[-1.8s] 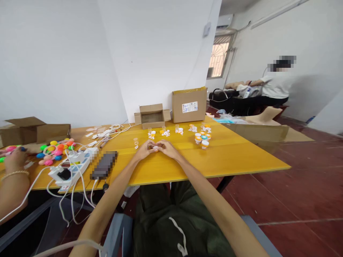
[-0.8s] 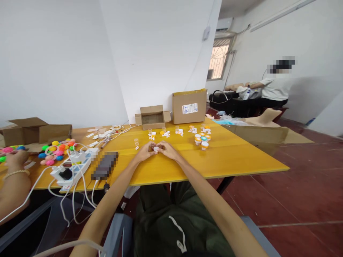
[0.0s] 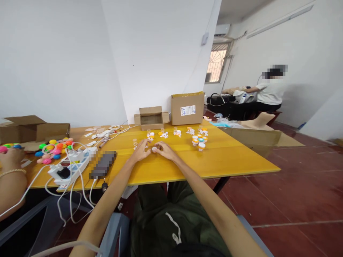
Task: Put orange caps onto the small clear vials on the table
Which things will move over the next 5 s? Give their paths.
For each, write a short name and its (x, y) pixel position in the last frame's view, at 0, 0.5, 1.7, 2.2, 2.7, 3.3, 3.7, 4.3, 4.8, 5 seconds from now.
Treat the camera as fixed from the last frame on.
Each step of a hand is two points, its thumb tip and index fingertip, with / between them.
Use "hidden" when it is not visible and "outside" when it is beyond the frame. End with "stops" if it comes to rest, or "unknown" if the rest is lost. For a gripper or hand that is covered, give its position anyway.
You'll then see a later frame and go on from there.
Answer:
left hand: (149, 150)/(152, 144) (135, 145)/(136, 140) (140, 144)/(141, 147) (143, 141)/(143, 144) (150, 145)/(149, 144) (151, 146)/(150, 147) stops
right hand: (152, 150)/(152, 148) (151, 154)/(151, 148) (147, 149)/(144, 150) (146, 148)/(144, 150) (150, 145)/(147, 147) (151, 144)/(149, 145) stops

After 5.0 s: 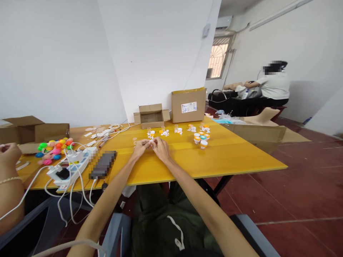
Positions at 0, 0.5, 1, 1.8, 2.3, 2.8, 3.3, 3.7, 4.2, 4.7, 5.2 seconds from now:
small white plastic insert: (151, 141) (151, 141) (151, 141) (153, 139) (157, 138) (159, 137) (159, 137) (154, 138) (152, 139) stops
tiny white plastic piece: hidden (134, 147) (134, 147) (134, 147) (139, 144) (143, 142) (147, 141) (149, 140) (149, 139) hidden hidden
left hand: (152, 143)/(152, 145) (152, 143)/(152, 144) (153, 143)/(153, 144) (152, 143)/(152, 141) (137, 146)/(137, 143) (143, 142)/(145, 144) (148, 142)/(149, 142) (152, 143)/(149, 141) stops
right hand: (152, 143)/(151, 142) (153, 142)/(151, 140) (152, 142)/(151, 143) (154, 140)/(153, 142) (158, 138)/(156, 139) (158, 137)/(156, 137) (157, 139)/(155, 134) (154, 140)/(153, 135) (153, 138)/(152, 140) (151, 139)/(150, 143) (150, 141)/(149, 142)

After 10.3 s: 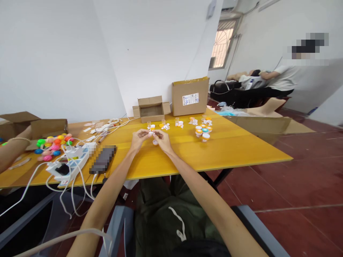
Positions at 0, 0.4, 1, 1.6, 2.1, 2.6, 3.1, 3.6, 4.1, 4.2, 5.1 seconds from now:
small white plastic insert: (151, 133) (152, 134) (159, 131) (155, 138) hidden hidden hidden hidden hidden hidden hidden
left hand: (152, 135)/(148, 134) (151, 135)/(149, 135) (157, 142)/(153, 136) (157, 146)/(155, 141) (158, 146)/(156, 143) stops
right hand: (151, 135)/(150, 134) (150, 135)/(149, 134) (156, 131)/(156, 131) (153, 139)/(154, 140) (153, 139)/(152, 141) (154, 140)/(153, 141) stops

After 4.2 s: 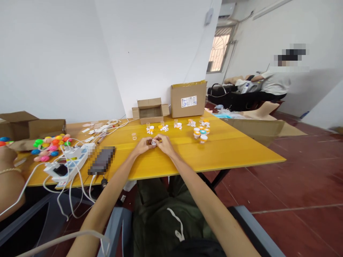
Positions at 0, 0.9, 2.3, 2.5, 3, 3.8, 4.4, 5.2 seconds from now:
small clear vial: (134, 136) (134, 136) (134, 136) (134, 136) (134, 136) (134, 136) (137, 137) (151, 136)
right hand: (153, 141)/(152, 142) (153, 143)/(151, 142) (154, 142)/(149, 143) (154, 142)/(150, 143) (155, 142)/(151, 144) (148, 133)/(145, 133) (139, 138)/(135, 138) (153, 139)/(150, 141)

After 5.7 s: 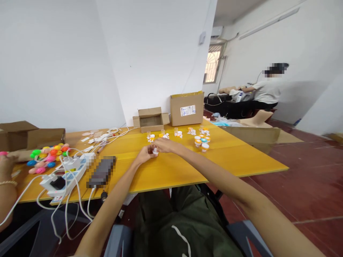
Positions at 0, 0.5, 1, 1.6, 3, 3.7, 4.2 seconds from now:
left hand: (158, 156)/(155, 152) (159, 156)/(155, 152) (158, 153)/(155, 149) (157, 151)/(157, 150) (158, 152)/(158, 151) (158, 150)/(158, 150) (157, 149)/(157, 152)

